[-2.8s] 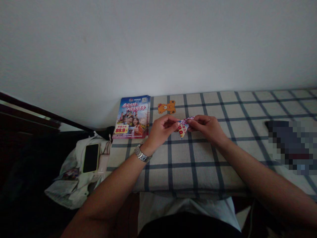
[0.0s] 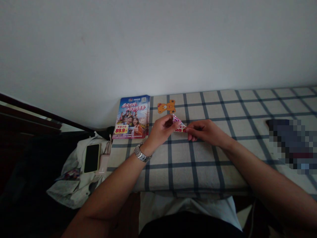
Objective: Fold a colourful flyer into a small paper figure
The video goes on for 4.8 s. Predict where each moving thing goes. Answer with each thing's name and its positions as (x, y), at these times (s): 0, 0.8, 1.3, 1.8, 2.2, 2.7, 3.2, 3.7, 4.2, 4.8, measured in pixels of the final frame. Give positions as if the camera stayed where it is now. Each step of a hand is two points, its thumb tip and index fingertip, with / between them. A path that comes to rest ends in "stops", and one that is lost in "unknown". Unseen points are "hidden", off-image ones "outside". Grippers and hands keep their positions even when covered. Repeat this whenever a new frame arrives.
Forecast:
colourful folded paper flyer: (179, 126) (181, 130) (182, 130) (184, 128) (184, 128) (184, 125) (181, 122) (181, 124) (183, 125) (183, 120)
left hand: (182, 123)/(178, 126) (183, 127)/(181, 128) (183, 127)/(183, 128) (183, 127)/(183, 126) (184, 127)/(183, 126) (181, 123)/(180, 125) (177, 119)/(175, 121) (177, 120)/(175, 123) (183, 128)/(181, 127) (181, 125)/(179, 126)
right hand: (186, 130)/(187, 137) (185, 127)/(185, 128) (185, 129)/(185, 129) (188, 127)/(188, 127) (187, 126)/(187, 127) (188, 123)/(188, 121) (190, 120)/(190, 120) (189, 122)/(187, 121) (189, 121)/(187, 118) (186, 126)/(184, 121)

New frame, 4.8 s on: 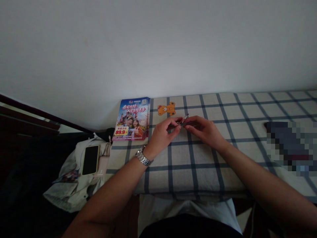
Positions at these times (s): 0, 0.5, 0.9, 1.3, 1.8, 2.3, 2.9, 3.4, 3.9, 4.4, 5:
left hand: (181, 127)/(179, 128) (184, 128)/(181, 117) (181, 125)/(182, 118) (183, 128)/(182, 121) (184, 128)/(182, 122) (182, 127)/(181, 120) (178, 125)/(181, 120) (178, 123)/(184, 121) (183, 127)/(184, 123) (183, 131)/(184, 126) (185, 130)/(182, 122)
right hand: (186, 128)/(184, 123) (185, 129)/(182, 121) (185, 130)/(182, 121) (184, 130)/(183, 124) (183, 132)/(183, 123) (185, 131)/(184, 121) (187, 127)/(186, 119) (189, 125)/(186, 120) (189, 125)/(186, 121) (189, 124)/(189, 118) (189, 124)/(190, 120)

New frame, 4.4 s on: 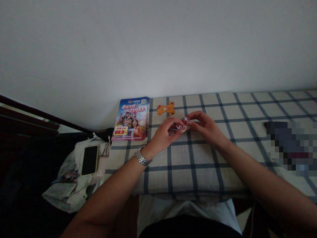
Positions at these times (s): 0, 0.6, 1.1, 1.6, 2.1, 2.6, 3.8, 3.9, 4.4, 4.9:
colourful folded paper flyer: (183, 125) (183, 124) (183, 125) (183, 124) (182, 125) (182, 126) (184, 133) (183, 133) (183, 134) (181, 130)
left hand: (182, 131)/(183, 125) (185, 129)/(182, 122) (182, 127)/(180, 123) (182, 125)/(181, 124) (181, 123)/(178, 126) (180, 124)/(178, 127) (184, 128)/(182, 131) (182, 128)/(181, 129) stops
right hand: (189, 123)/(189, 118) (189, 123)/(190, 120) (186, 127)/(183, 125) (187, 125)/(185, 124) (187, 126)/(182, 123) (186, 126)/(184, 129) (185, 128)/(185, 130) (185, 129)/(182, 128) (185, 129)/(186, 134) (184, 130)/(182, 130)

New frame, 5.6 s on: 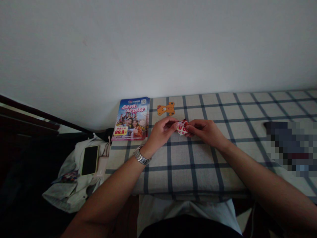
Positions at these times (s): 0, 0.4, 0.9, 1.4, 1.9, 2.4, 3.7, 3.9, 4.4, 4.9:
right hand: (186, 127)/(185, 131) (186, 128)/(185, 130) (186, 128)/(184, 129) (185, 128)/(184, 129) (184, 131)/(187, 131) (185, 128)/(186, 129) (185, 129)/(184, 129) (185, 129)/(185, 131) (186, 128)/(184, 127) (189, 123)/(189, 122)

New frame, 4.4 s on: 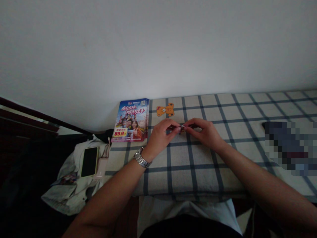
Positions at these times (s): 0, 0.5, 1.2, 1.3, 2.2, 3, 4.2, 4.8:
left hand: (180, 129)/(180, 129) (177, 124)/(175, 124) (173, 125)/(177, 124) (174, 127)/(177, 125) (172, 129)/(171, 129) (173, 130)/(172, 130) (177, 131)/(178, 126) (177, 129)/(179, 126)
right hand: (185, 129)/(184, 128) (188, 124)/(188, 123) (190, 125)/(185, 119) (190, 126)/(184, 125) (191, 127)/(193, 127) (187, 132)/(184, 131) (186, 130)/(186, 126) (187, 128)/(185, 127)

